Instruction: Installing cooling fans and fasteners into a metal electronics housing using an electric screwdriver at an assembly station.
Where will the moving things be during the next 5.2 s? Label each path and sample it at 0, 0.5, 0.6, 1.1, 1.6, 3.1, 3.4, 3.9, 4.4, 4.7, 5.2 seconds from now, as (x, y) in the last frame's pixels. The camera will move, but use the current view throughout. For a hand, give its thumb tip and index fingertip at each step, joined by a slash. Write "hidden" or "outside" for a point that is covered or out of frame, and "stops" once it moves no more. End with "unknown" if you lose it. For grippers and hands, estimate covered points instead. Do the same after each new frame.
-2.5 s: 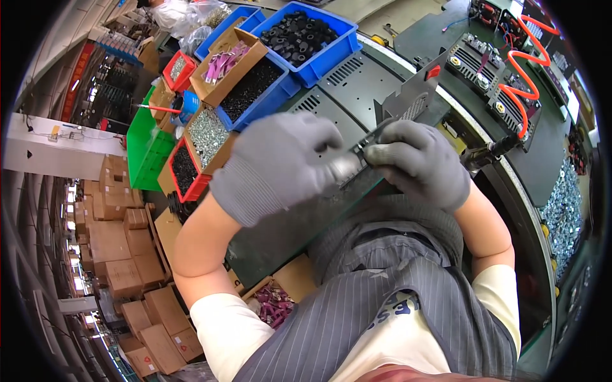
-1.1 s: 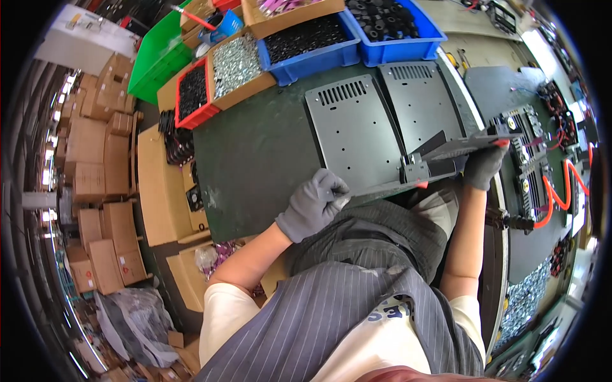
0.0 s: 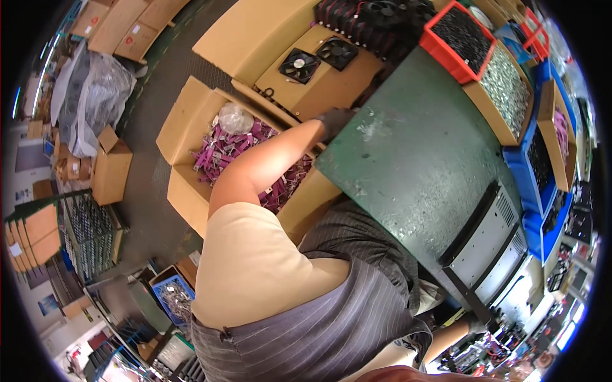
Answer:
black cooling fan: hidden hidden hidden hidden (462, 61) (506, 277) stops
black cooling fan: hidden hidden hidden hidden (397, 85) (493, 279) stops
power screwdriver with orange coiled cord: hidden hidden hidden hidden hidden (461, 348) (457, 350) (458, 354) (456, 358) (458, 373) (456, 345)
handful of small black screws: hidden hidden hidden hidden hidden hidden hidden hidden (534, 134) (538, 132) (431, 198)
left hand: (355, 121)/(357, 120) (367, 101)/(351, 87) (371, 99)/(357, 72) (396, 80)/(391, 73) (417, 39)/(409, 32) (530, 162)/(532, 143) (524, 167)/(518, 144) (522, 157)/(517, 144) (545, 143)/(543, 146) (545, 129)/(549, 138) (446, 186)/(447, 195)
right hand: (500, 316)/(503, 308) (491, 318)/(495, 308) (488, 319)/(492, 308) (492, 313)/(496, 301) (481, 306)/(487, 294) (438, 348)/(440, 342) (431, 351)/(439, 343) (439, 346)/(438, 331) (433, 357)/(436, 340) (423, 373)/(436, 355) (418, 332)/(436, 313)

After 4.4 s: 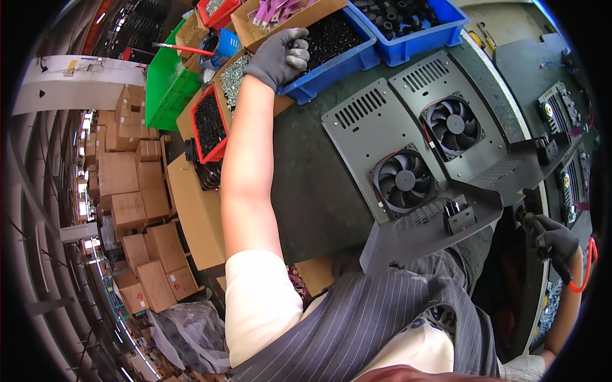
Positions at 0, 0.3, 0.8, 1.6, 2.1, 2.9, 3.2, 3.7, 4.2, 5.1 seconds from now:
black cooling fan: (454, 125) (454, 125) (454, 125) (454, 125) (454, 125) (454, 125) (449, 122) (470, 140) (493, 180) (499, 170)
power screwdriver with orange coiled cord: (541, 241) (541, 259) (484, 234) (498, 285) (495, 279) (533, 237) (534, 229) (535, 229) (544, 245) (544, 230)
handful of small black screws: (293, 50) (291, 43) (305, 219) (456, 224) (455, 223) hidden hidden hidden hidden hidden
left hand: (301, 31)/(308, 32) (286, 32)/(295, 25) (301, 202)/(309, 203) (467, 206)/(477, 207) (474, 206)/(477, 205) (438, 116)/(418, 107) (441, 112)/(421, 100) (464, 133)/(454, 119) (502, 168)/(488, 166) (511, 160)/(498, 153)
right hand: (544, 244)/(534, 222) (541, 280)/(541, 243) (481, 262)/(487, 220) (494, 326)/(489, 277) (490, 317)/(487, 274) (526, 273)/(527, 233) (529, 272)/(527, 229) (533, 272)/(529, 228) (540, 278)/(535, 239) (535, 266)/(542, 224)

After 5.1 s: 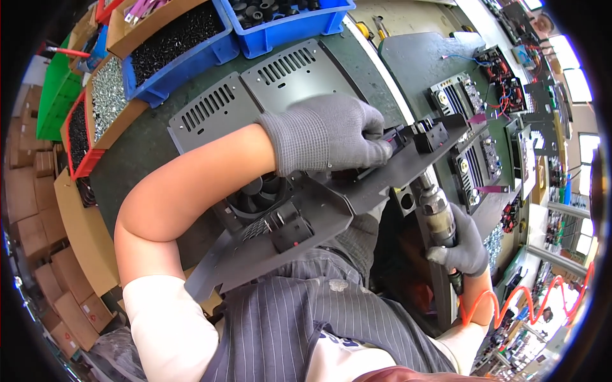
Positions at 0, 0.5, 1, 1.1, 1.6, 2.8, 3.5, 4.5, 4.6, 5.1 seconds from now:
black cooling fan: (373, 160) (341, 145) hidden hidden hidden hidden hidden hidden hidden hidden
power screwdriver with orange coiled cord: (438, 218) (433, 235) (392, 248) (386, 248) (382, 260) (377, 255) (376, 245) (408, 252) (407, 250) (395, 250)
handful of small black screws: hidden hidden (293, 117) (291, 125) (292, 158) hidden hidden (283, 119) (291, 113) (319, 140)
left hand: (384, 151)/(369, 143) (310, 67)/(312, 62) (322, 72)/(345, 95) (324, 72)/(350, 106) (356, 122)/(358, 132) (290, 146)/(299, 130) (299, 140)/(311, 129) (312, 93)/(325, 95) (319, 86)/(333, 86) (372, 95)/(378, 116)
right hand: (431, 256)/(434, 212) (428, 276)/(419, 229) (385, 310)/(379, 236) (377, 311)/(369, 234) (378, 318)/(363, 246) (381, 298)/(369, 249) (377, 291)/(369, 244) (405, 309)/(395, 236) (399, 312)/(391, 236) (384, 313)/(379, 236)

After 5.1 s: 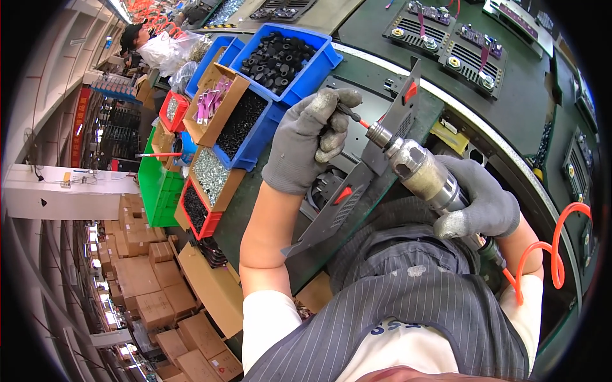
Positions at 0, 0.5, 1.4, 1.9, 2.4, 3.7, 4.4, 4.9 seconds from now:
grey metal housing with red switch: (333, 201) (333, 201) (333, 201) (333, 201) (333, 201) (333, 201) (333, 201) (319, 195)
power screwdriver with orange coiled cord: (428, 180) (432, 190) (440, 207) (453, 207) (476, 165) (469, 179) (459, 165) (440, 208)
left hand: (328, 91)/(356, 99) (342, 95)/(367, 102) (360, 152)/(367, 133) (330, 114)/(343, 113) (347, 87)/(361, 79) (387, 121)/(386, 125) (378, 128)/(385, 121) (287, 218)/(299, 218)
right hand: (440, 238)/(419, 179) (444, 249)/(421, 181) (445, 232)/(437, 210) (457, 235)/(451, 202) (485, 206)/(466, 162) (472, 208)/(463, 176) (462, 190)/(459, 172) (444, 232)/(434, 205)

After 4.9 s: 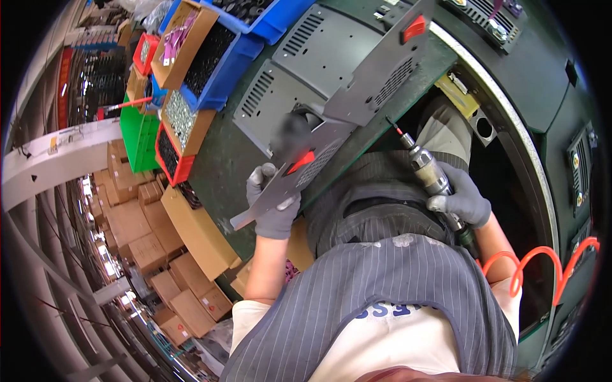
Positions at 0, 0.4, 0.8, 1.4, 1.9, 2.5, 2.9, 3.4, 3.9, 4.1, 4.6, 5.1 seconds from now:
grey metal housing with red switch: (292, 143) (306, 135) (309, 129) (304, 133) (304, 133) (299, 140) (285, 150) stops
black cooling fan: (298, 129) (298, 129) (298, 129) (298, 129) (298, 129) (298, 129) (298, 129) (303, 130) (330, 140) (319, 146) (319, 155) (308, 156)
power screwdriver with orange coiled cord: (432, 178) (425, 176) (422, 197) (404, 232) (405, 226) (425, 204) (432, 195) (436, 196) (447, 210) (452, 223) (451, 210) (436, 196)
left hand: (256, 167)/(268, 168) (253, 156)/(261, 156) (272, 185)/(274, 173) (331, 170)/(348, 168) (340, 173)/(357, 177) (326, 180)/(315, 168) (288, 154)/(282, 148) (299, 127)/(284, 124) (339, 147)/(334, 141) (328, 133)/(338, 134) (334, 136)/(341, 135) (317, 139)/(314, 124)
right hand: (432, 208)/(425, 170) (423, 204)/(418, 168) (425, 230)/(419, 191) (407, 274)/(399, 224) (405, 269)/(401, 217) (428, 256)/(423, 196) (435, 249)/(430, 184) (432, 249)/(436, 186) (441, 260)/(444, 205) (444, 263)/(447, 203) (443, 253)/(448, 198) (427, 245)/(433, 182)

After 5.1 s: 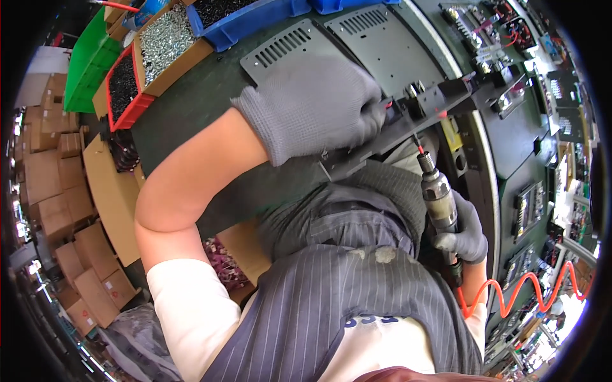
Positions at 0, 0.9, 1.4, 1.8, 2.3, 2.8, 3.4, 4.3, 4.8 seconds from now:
grey metal housing with red switch: (349, 119) (349, 119) (349, 119) (349, 119) (349, 119) (332, 125) (327, 129) (345, 118) (345, 118)
black cooling fan: (368, 134) (353, 128) stops
power screwdriver with orange coiled cord: (440, 205) (393, 202) (373, 227) (374, 233) (395, 225) (385, 214) (378, 211) (380, 212) (382, 221)
left hand: (370, 120)/(361, 105) (258, 122)/(269, 112) (293, 165)/(312, 166) (309, 168)/(316, 171) (322, 189)/(305, 174) (330, 153)/(317, 143) (328, 156)/(325, 141) (240, 120)/(250, 103) (283, 165)/(301, 160)
right hand: (438, 245)/(429, 194) (392, 232)/(384, 197) (383, 269)/(364, 218) (387, 273)/(363, 220) (403, 263)/(385, 221) (391, 246)/(378, 206) (380, 244)/(371, 204) (379, 241)/(374, 202) (386, 258)/(375, 214)

